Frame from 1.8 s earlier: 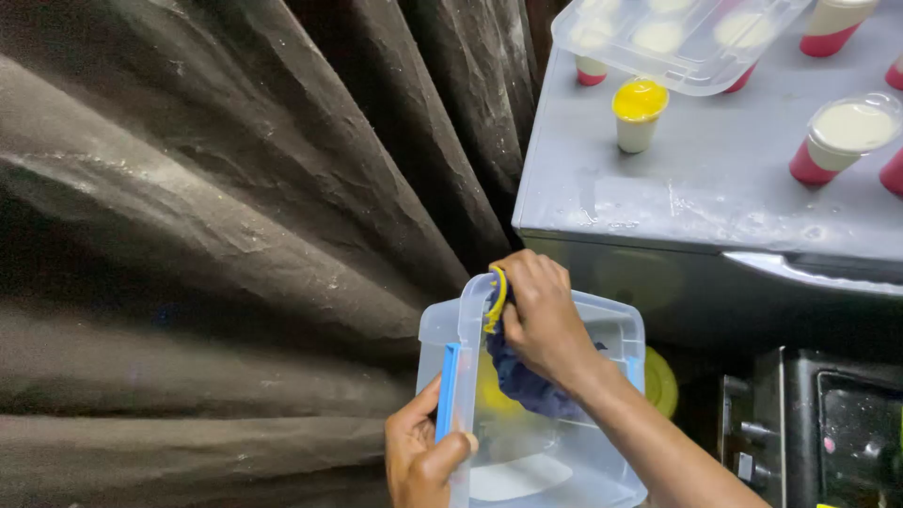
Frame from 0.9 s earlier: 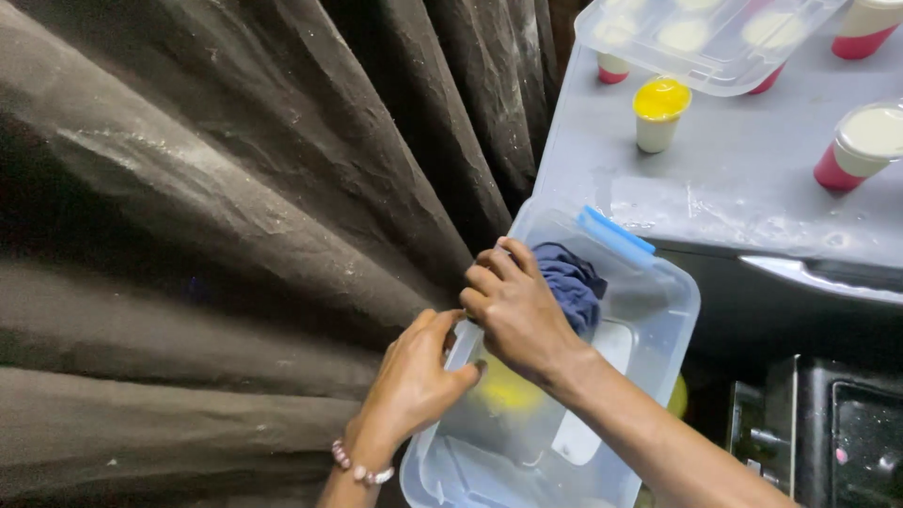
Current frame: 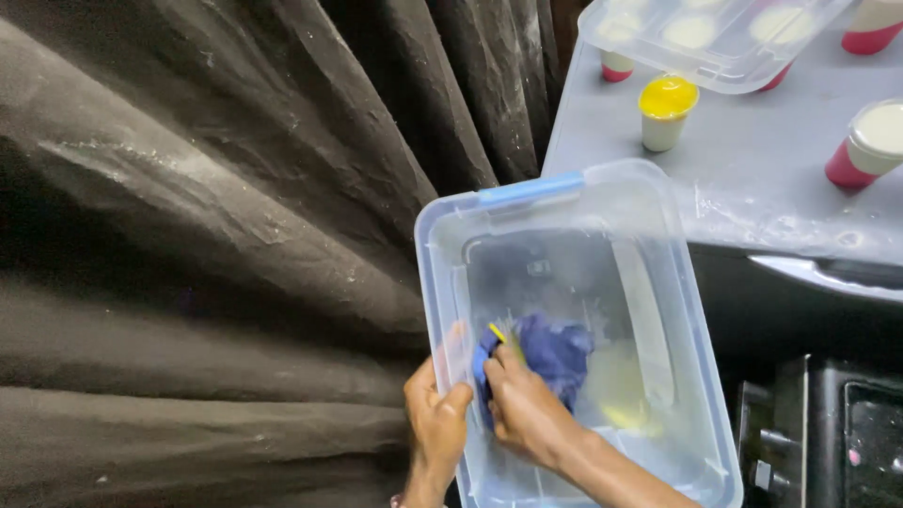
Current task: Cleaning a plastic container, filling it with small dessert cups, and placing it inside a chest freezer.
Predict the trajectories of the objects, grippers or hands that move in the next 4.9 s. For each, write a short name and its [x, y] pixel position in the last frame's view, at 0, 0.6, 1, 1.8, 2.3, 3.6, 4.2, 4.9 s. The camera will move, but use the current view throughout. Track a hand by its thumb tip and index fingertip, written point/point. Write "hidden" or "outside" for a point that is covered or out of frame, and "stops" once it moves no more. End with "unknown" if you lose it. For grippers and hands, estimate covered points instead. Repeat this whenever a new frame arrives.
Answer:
clear plastic container with blue latches: [571, 339] [603, 336] [633, 326] [608, 326] [603, 309] [597, 308] [598, 308] [621, 330]
blue cloth with yellow trim: [539, 364] [541, 385] [521, 356] [543, 404] [525, 398] [618, 378] [634, 393] [608, 347]
left hand: [468, 390]/[463, 332] [482, 400]/[488, 335] [505, 405]/[505, 388] [496, 389]/[482, 319] [488, 340]/[473, 304] [480, 363]/[479, 360] [497, 373]/[489, 311] [526, 395]/[500, 328]
right hand: [498, 402]/[488, 386] [486, 347]/[471, 313] [495, 274]/[488, 263] [531, 410]/[513, 363] [490, 366]/[487, 357] [586, 396]/[569, 370] [568, 412]/[572, 402] [533, 340]/[509, 307]

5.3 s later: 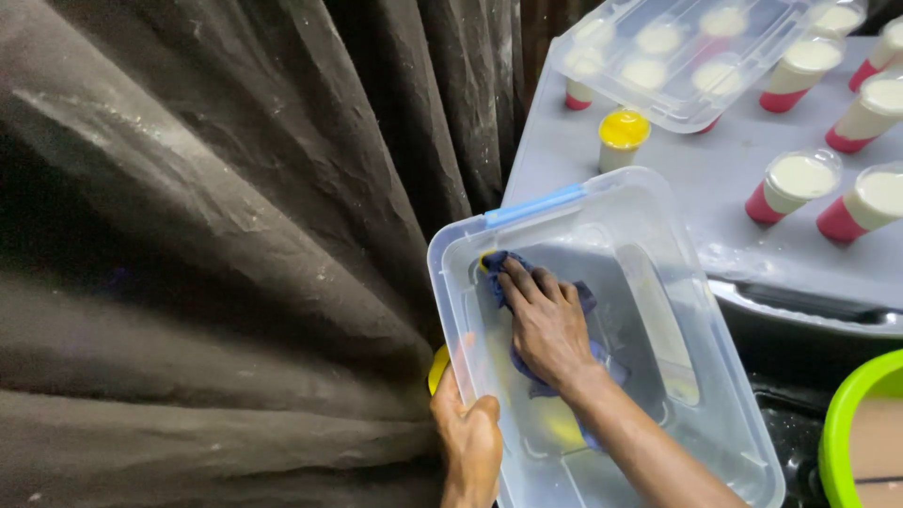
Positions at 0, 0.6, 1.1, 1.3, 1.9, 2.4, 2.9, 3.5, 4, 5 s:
clear plastic container with blue latches: [600, 346] [576, 365] [567, 366] [570, 369] [543, 352] [548, 331] [543, 295] [463, 282] [509, 312] [487, 329]
blue cloth with yellow trim: [543, 332] [563, 372] [551, 426] [543, 427] [492, 467] [573, 449] [535, 434] [476, 435] [455, 456] [584, 375]
left hand: [492, 407]/[474, 336] [493, 414]/[487, 347] [490, 406]/[483, 333] [489, 409]/[481, 335] [464, 396]/[450, 323] [454, 375]/[443, 302] [482, 300]/[482, 235] [417, 378]/[362, 386] [396, 348]/[390, 370] [371, 316]/[354, 334]
right hand: [522, 310]/[507, 270] [566, 310]/[585, 261] [577, 409]/[577, 405] [563, 408]/[567, 412] [509, 459]/[467, 441] [567, 453]/[580, 453] [549, 480]/[534, 411] [473, 470]/[473, 402] [490, 496]/[437, 424] [598, 417]/[577, 360]

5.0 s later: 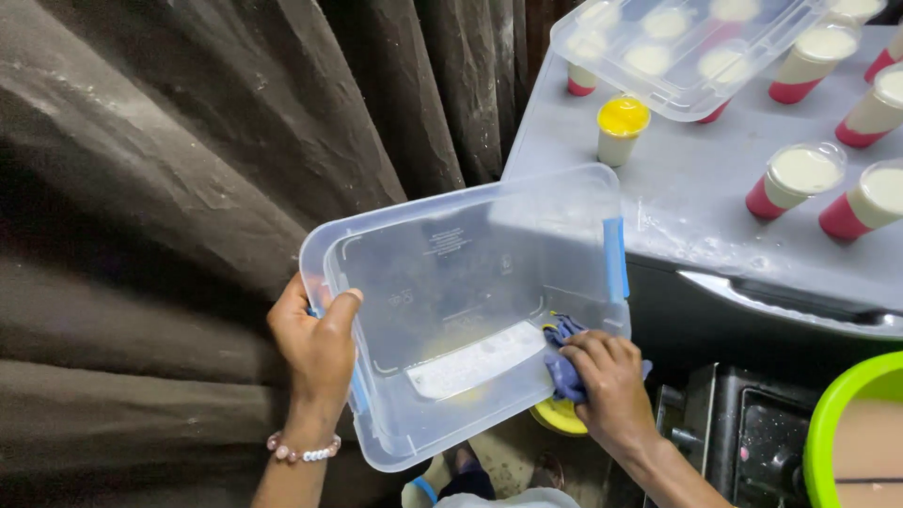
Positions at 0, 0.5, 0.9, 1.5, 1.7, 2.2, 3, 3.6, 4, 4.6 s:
clear plastic container with blue latches: [468, 310] [483, 308] [506, 370] [500, 347] [501, 347] [487, 332] [485, 328] [497, 343] [477, 327] [427, 269]
blue cloth with yellow trim: [570, 361] [600, 296] [558, 256] [508, 341] [511, 328] [516, 357] [518, 359] [521, 351] [518, 379] [533, 348]
left hand: [353, 293]/[334, 309] [372, 336]/[310, 308] [486, 362]/[500, 336] [486, 366]/[469, 296] [473, 376]/[471, 294] [474, 381]/[475, 299] [476, 352]/[466, 280] [478, 361]/[471, 283] [422, 298]/[437, 273] [391, 276]/[394, 257]
right hand: [582, 404]/[563, 347] [609, 343]/[598, 298] [561, 286]/[551, 220] [492, 340]/[487, 279] [491, 294]/[477, 251] [488, 323]/[493, 259] [510, 288]/[507, 244] [493, 232]/[493, 195] [464, 379]/[432, 362] [528, 340]/[531, 284]

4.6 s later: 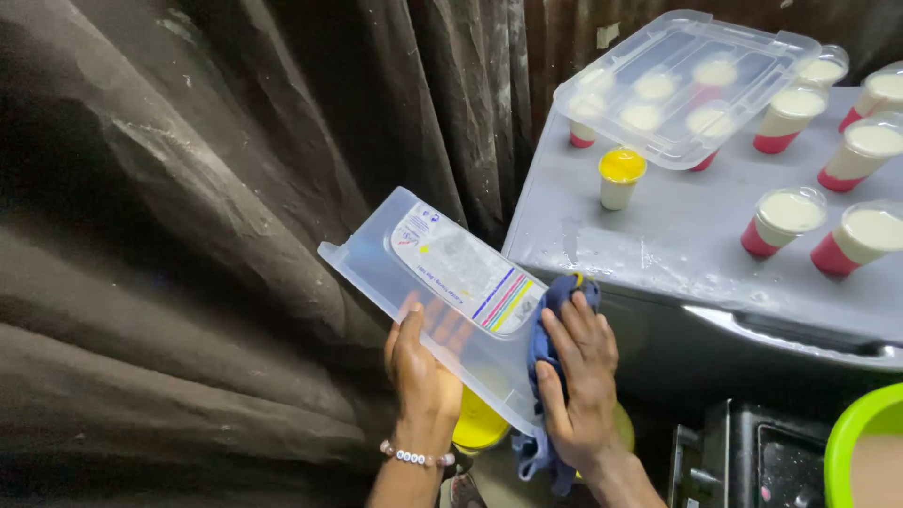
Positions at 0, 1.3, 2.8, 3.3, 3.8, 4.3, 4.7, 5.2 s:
clear plastic container with blue latches: [449, 303] [464, 341] [469, 388] [499, 388] [513, 404] [516, 389] [522, 389] [502, 364]
blue cloth with yellow trim: [550, 374] [600, 393] [582, 350] [548, 397] [529, 354] [536, 404] [517, 370] [508, 381]
left hand: [418, 309]/[418, 292] [429, 371]/[460, 392] [427, 394]/[432, 394] [468, 366]/[463, 368] [480, 381]/[474, 382] [459, 412]/[478, 377] [512, 417]/[487, 407] [476, 416]/[482, 405]
right hand: [545, 367]/[546, 315] [623, 284]/[603, 264] [625, 296]/[612, 283] [481, 415]/[466, 404] [540, 369]/[532, 348] [482, 417]/[486, 405] [513, 378]/[514, 357] [504, 411]/[485, 376]

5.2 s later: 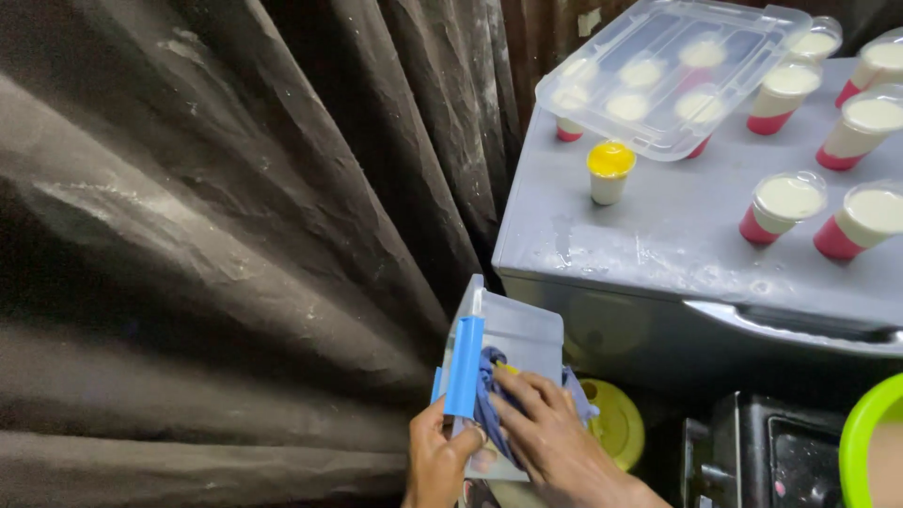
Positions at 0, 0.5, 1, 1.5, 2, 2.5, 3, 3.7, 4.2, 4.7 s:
clear plastic container with blue latches: [501, 381] [496, 391] [493, 410] [480, 450] [470, 429] [449, 431] [439, 419] [459, 431] [473, 410] [473, 429]
blue cloth with yellow trim: [508, 399] [541, 330] [548, 371] [519, 395] [531, 418] [484, 452] [470, 455] [518, 379] [483, 430] [555, 411]
left hand: [477, 437]/[482, 426] [489, 451]/[485, 444] [498, 472]/[489, 471] [487, 420]/[485, 382] [473, 454]/[480, 441] [439, 445]/[444, 437] [424, 414]/[413, 451] [402, 427]/[395, 456] [417, 422]/[404, 461] [426, 442]/[397, 482]
right hand: [505, 432]/[483, 396] [536, 336]/[546, 307] [521, 315]/[530, 337] [488, 362]/[485, 350] [480, 383]/[474, 359] [453, 428]/[444, 387] [454, 411]/[451, 376] [488, 379]/[482, 347] [465, 416]/[454, 397] [534, 341]/[535, 328]

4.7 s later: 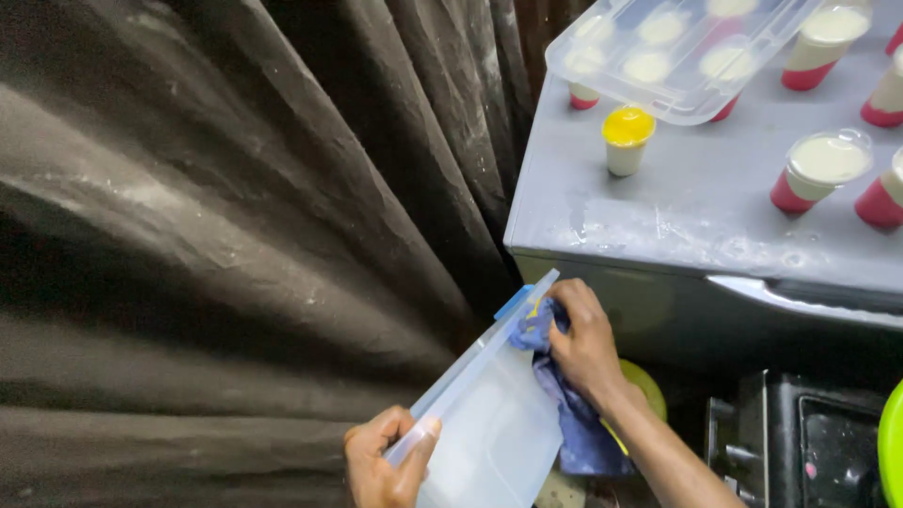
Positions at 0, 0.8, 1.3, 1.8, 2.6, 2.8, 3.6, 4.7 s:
clear plastic container with blue latches: [483, 409] [484, 400] [488, 401] [470, 402] [473, 416] [491, 388] [493, 397] [476, 370]
blue cloth with yellow trim: [567, 388] [532, 409] [565, 347] [576, 340] [571, 381] [533, 312] [544, 369] [524, 338]
left hand: [435, 424]/[408, 463] [439, 389]/[436, 428] [427, 422]/[413, 470] [405, 419]/[374, 462] [475, 351]/[470, 367] [462, 337]/[462, 348] [465, 350]/[465, 357] [472, 391]/[459, 403]
right hand: [544, 318]/[544, 305] [473, 408]/[466, 393] [545, 302]/[549, 291] [576, 291]/[570, 283] [527, 319]/[513, 290] [551, 299]/[538, 285] [504, 391]/[499, 364] [485, 334]/[473, 310]

